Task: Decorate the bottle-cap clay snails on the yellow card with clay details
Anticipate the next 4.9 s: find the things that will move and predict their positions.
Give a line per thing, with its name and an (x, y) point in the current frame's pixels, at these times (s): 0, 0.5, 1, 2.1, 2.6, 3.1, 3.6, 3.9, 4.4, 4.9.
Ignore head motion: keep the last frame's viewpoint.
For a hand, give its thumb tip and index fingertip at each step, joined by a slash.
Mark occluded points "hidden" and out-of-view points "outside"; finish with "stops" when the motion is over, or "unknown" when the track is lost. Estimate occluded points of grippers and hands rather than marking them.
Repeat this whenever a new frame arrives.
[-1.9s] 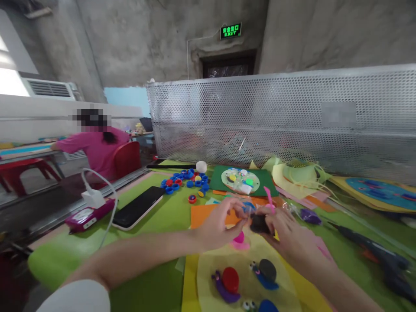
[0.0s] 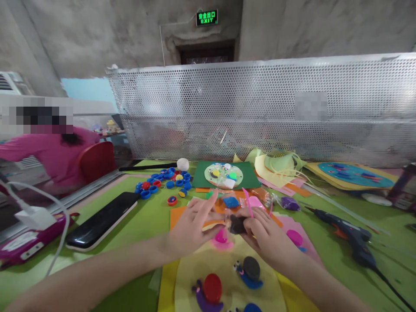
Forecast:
black clay in clear plastic bag: (237, 224) (240, 222) (241, 221) (238, 223) (244, 216) (253, 206) (255, 205) (255, 205) (260, 204) (265, 205)
pink plastic sculpting tool: (250, 208) (254, 201) (257, 199) (250, 199) (254, 195) (265, 190) (266, 189) (266, 189) (268, 191) hidden
left hand: (224, 227)/(220, 194) (225, 226)/(211, 182) (217, 227)/(229, 208) (225, 224)/(216, 183) (225, 217)/(219, 194) (220, 210)/(223, 208) (219, 208)/(223, 207) (221, 209)/(225, 209) (223, 212)/(227, 210) (224, 214)/(228, 212)
right hand: (237, 228)/(240, 228) (241, 227)/(244, 229) (242, 224)/(243, 222) (239, 226)/(241, 226) (242, 218)/(244, 215) (250, 208)/(252, 205) (253, 208)/(255, 204) (253, 208)/(255, 204) (257, 207)/(259, 203) (262, 209)/(264, 204)

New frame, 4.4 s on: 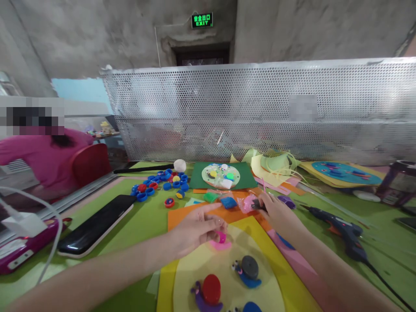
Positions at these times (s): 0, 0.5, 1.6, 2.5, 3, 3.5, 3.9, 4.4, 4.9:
black clay in clear plastic bag: (257, 204) (262, 204) (270, 209) (270, 209) (270, 209) (270, 209) (270, 209) hidden hidden
pink plastic sculpting tool: (265, 190) hidden (253, 214) (252, 213) (256, 206) (256, 207) (254, 210) (260, 211) (261, 208)
left hand: (221, 212)/(225, 210) (222, 214)/(226, 212) (232, 231)/(215, 197) (231, 257)/(226, 206) (232, 254)/(220, 203) (240, 263)/(218, 207) (240, 272)/(222, 210) (243, 267)/(228, 229) (242, 262)/(227, 232)
right hand: (254, 206)/(257, 203) (259, 208)/(261, 203) (235, 236)/(248, 229) (242, 252)/(239, 218) (244, 249)/(249, 222) (248, 249)/(248, 220) (246, 256)/(246, 224) (247, 248)/(250, 218) (249, 222)/(258, 219)

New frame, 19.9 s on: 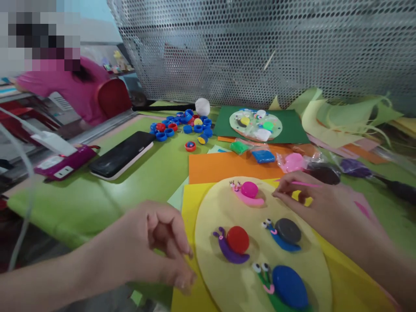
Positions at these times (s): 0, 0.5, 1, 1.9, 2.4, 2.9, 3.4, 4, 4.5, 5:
pink plastic sculpting tool: (309, 186) (318, 188) (344, 184) hidden hidden hidden hidden hidden outside (351, 210)
right hand: (281, 192)/(284, 196) (280, 193)/(291, 191) (302, 184)/(305, 197) (359, 240)/(382, 269) unknown

